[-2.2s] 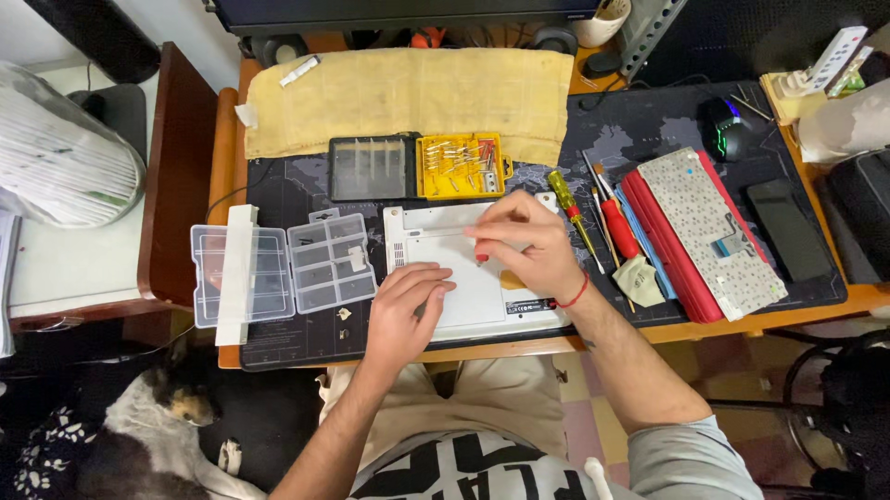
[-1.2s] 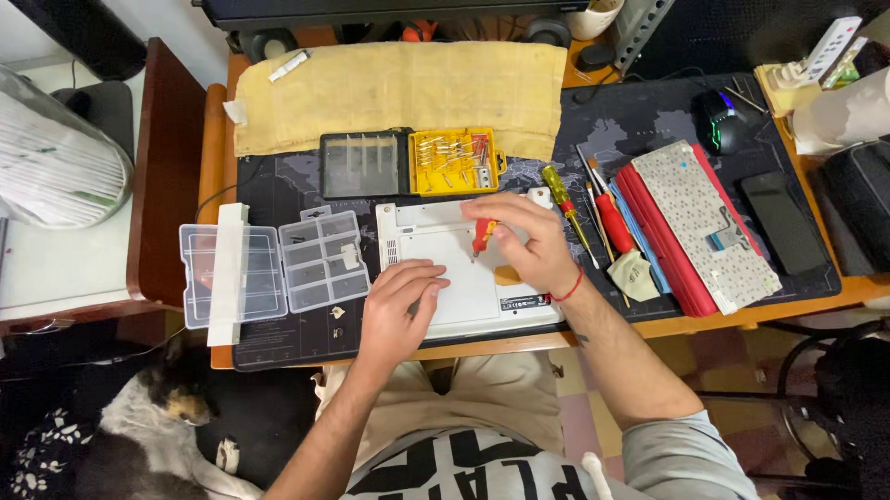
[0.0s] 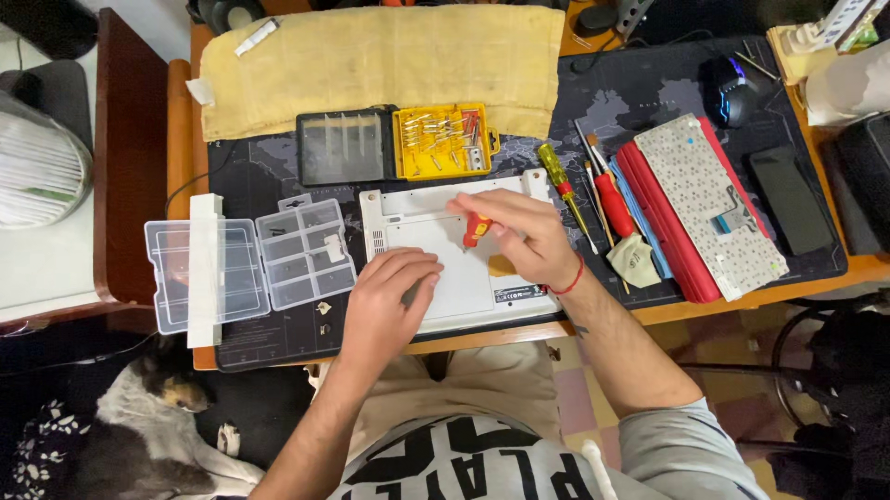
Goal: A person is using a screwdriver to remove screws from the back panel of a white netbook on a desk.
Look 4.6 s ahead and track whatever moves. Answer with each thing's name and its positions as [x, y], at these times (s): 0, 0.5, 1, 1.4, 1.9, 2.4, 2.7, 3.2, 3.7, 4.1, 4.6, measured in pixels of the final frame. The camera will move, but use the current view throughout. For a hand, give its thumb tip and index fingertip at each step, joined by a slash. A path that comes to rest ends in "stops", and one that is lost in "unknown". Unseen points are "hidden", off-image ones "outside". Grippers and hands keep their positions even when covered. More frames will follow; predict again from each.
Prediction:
red and yellow screwdriver: [476, 229] [477, 234] [477, 228] [477, 218] [483, 227] [508, 206] [501, 206] [495, 216] [519, 202] [542, 181] [543, 164]
left hand: [434, 273]/[441, 270] [454, 251]/[454, 243] [454, 251]/[458, 243] [457, 249]/[459, 245] [456, 249]/[463, 246] [459, 251]/[460, 251] [412, 253]/[412, 251] [253, 289]/[255, 278] [257, 284]/[272, 274] [260, 254]/[261, 257] [433, 277]/[430, 256]
right hand: [482, 220]/[454, 200] [467, 244]/[458, 210] [466, 239]/[461, 214] [471, 232]/[465, 199] [488, 227]/[466, 211] [527, 204]/[512, 176] [518, 203]/[508, 173] [506, 214]/[504, 194] [531, 199]/[534, 174] [542, 175]/[562, 141] [550, 167]/[565, 127]

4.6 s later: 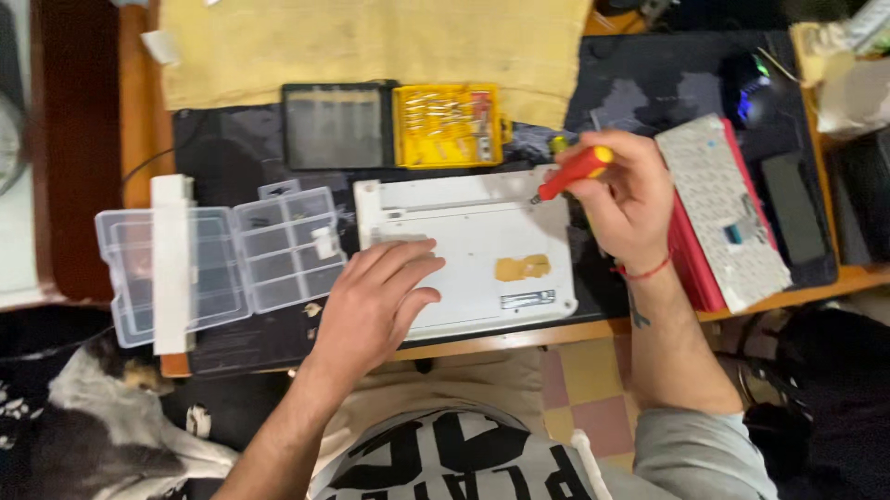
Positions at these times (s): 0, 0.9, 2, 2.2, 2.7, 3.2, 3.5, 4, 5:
red and yellow screwdriver: [573, 172] [570, 176] [570, 196] [563, 194] stops
left hand: [445, 292]/[441, 268] [475, 259]/[483, 239] [474, 255]/[484, 239] [473, 258]/[483, 239] [475, 256]/[483, 239] [474, 257]/[482, 239] [475, 258]/[484, 239] [500, 262]/[506, 227] [501, 263]/[509, 225]
right hand: [582, 177]/[601, 132] [566, 185]/[576, 149] [562, 199]/[548, 184] [542, 202]/[548, 185] [564, 188]/[543, 177] [555, 189]/[555, 166] [554, 190]/[544, 178] [550, 193]/[548, 170] [543, 200]/[546, 176]

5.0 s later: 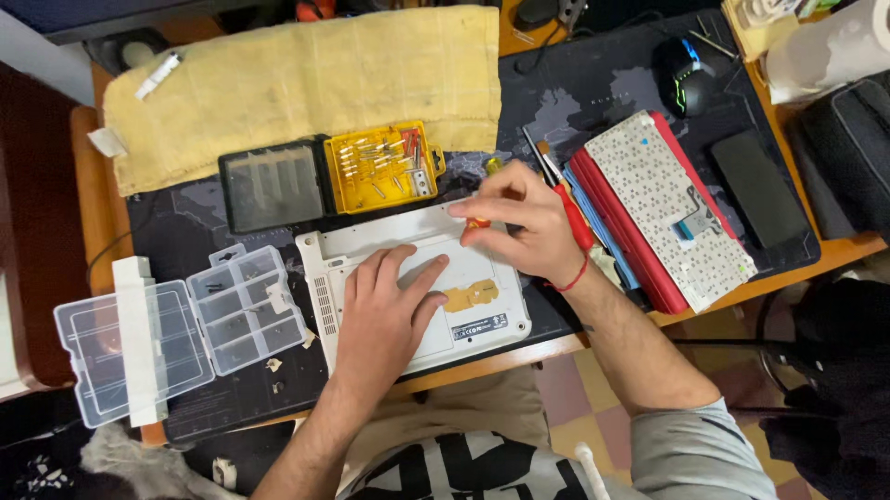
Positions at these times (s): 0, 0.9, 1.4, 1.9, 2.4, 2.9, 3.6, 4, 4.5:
left hand: [444, 295]/[445, 257] [441, 293]/[443, 261] [441, 294]/[445, 259] [441, 293]/[443, 261] [439, 293]/[443, 262] [439, 291]/[441, 261] [446, 281]/[441, 261] [437, 258]/[441, 241] [458, 237]/[461, 231]
right hand: [458, 233]/[456, 211] [466, 225]/[462, 207] [472, 215]/[460, 200] [489, 210]/[458, 205] [477, 228]/[456, 211] [469, 228]/[469, 200] [486, 222]/[463, 205] [479, 222]/[464, 195] [478, 217]/[471, 191]

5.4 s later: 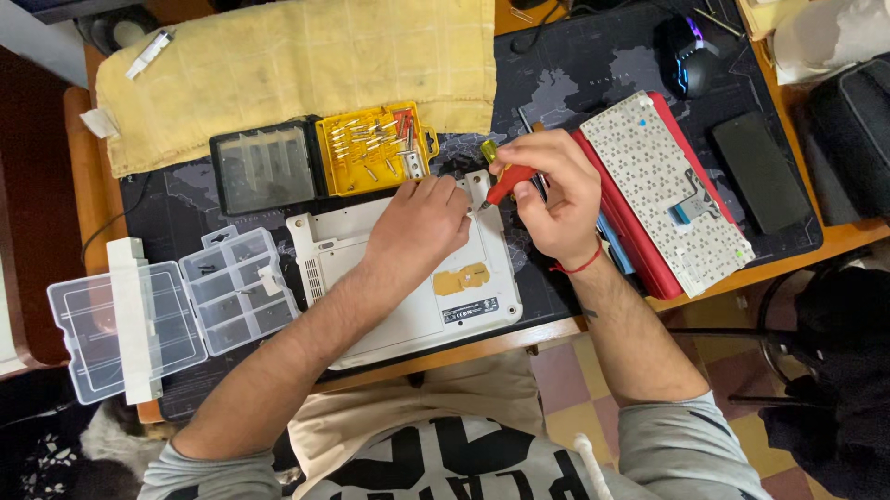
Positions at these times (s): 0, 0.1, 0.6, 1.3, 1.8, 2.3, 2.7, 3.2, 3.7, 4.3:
red and yellow screwdriver: [508, 182] [508, 182] [509, 181] [511, 182] [512, 181] [501, 186] [488, 189] [443, 207] [442, 204] [462, 195]
left hand: [456, 213]/[457, 208] [456, 213]/[456, 206] [451, 219]/[462, 210] [441, 207]/[456, 200] [457, 216]/[461, 210] [411, 226]/[412, 228] [291, 297]/[292, 285] [117, 353]/[126, 342] [172, 347]/[190, 313] [131, 322]/[131, 303]
right hand: [517, 177]/[501, 152] [517, 177]/[502, 150] [519, 177]/[503, 153] [520, 175]/[506, 152] [521, 176]/[507, 154] [514, 182]/[505, 154] [495, 189]/[505, 151] [450, 207]/[458, 172] [447, 207]/[456, 170] [465, 185]/[479, 159]

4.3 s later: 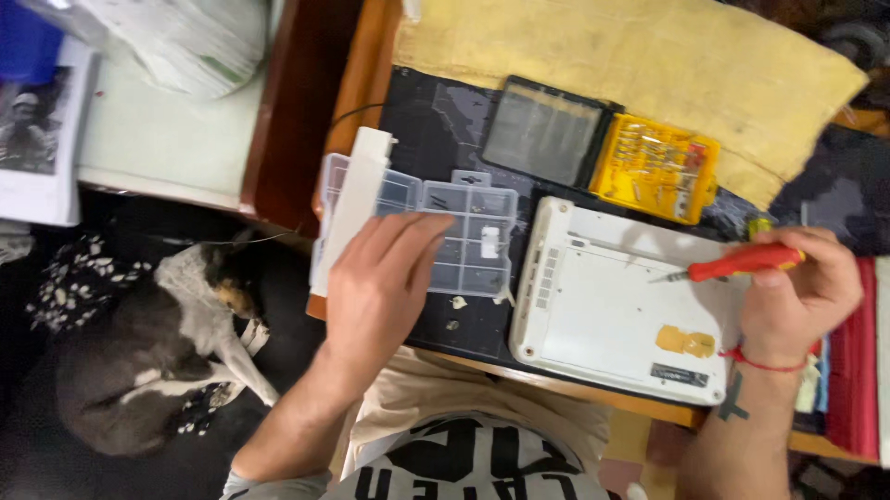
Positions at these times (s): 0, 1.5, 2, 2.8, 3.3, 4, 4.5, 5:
red and yellow screwdriver: [740, 262] [781, 394] [772, 402] [821, 368] [811, 363] [771, 345] [769, 357] [823, 383]
white netbook: [629, 304] [629, 304] [629, 304] [629, 304] [629, 304] [629, 304] [637, 297] [663, 315]
left hand: [426, 236]/[448, 222] [579, 324]/[593, 324] [566, 317]/[587, 324] [550, 312]/[575, 320] [558, 310]/[581, 322] [528, 310]/[555, 296] [570, 380]/[558, 320] [587, 372]/[582, 332]
right hand: [762, 258]/[784, 238] [790, 410]/[811, 378] [736, 410]/[808, 384] [858, 388]/[858, 370] [801, 351]/[819, 356] [753, 344]/[794, 323] [746, 354]/[777, 336] [802, 376]/[833, 357]

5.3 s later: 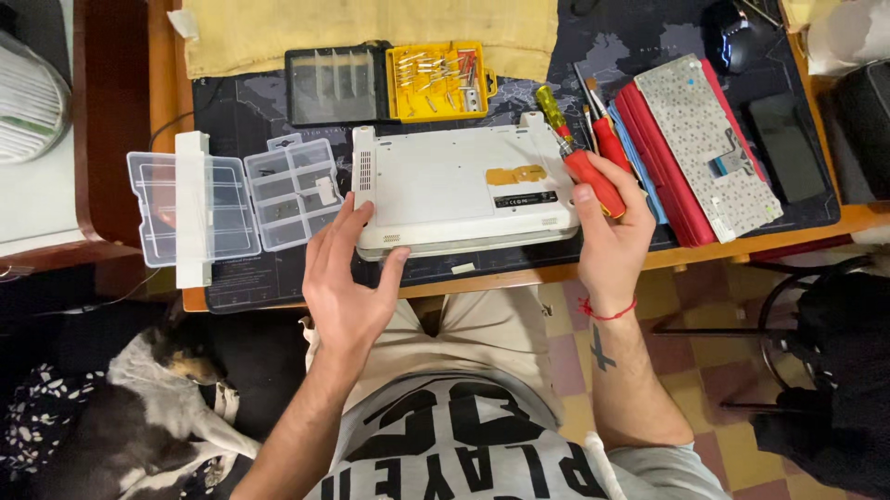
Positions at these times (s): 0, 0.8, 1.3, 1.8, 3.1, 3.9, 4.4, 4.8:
red and yellow screwdriver: [592, 182] [604, 170] [602, 172] [581, 231] [559, 226] [567, 216] [560, 210] [543, 228]
white netbook: [464, 186] [461, 167] [460, 164] [454, 193] stops
left hand: [407, 246]/[370, 207] [397, 205]/[325, 172] [394, 197]/[327, 175] [398, 255]/[340, 228] [393, 258]/[372, 246] [398, 223]/[396, 213] [386, 228]/[390, 225] [384, 226]/[387, 225]
right hand: [580, 183]/[590, 157] [592, 172]/[607, 144] [584, 177]/[604, 147] [551, 242]/[576, 207] [549, 233]/[570, 213] [559, 230]/[594, 191] [562, 223]/[589, 185] [547, 244]/[568, 208]

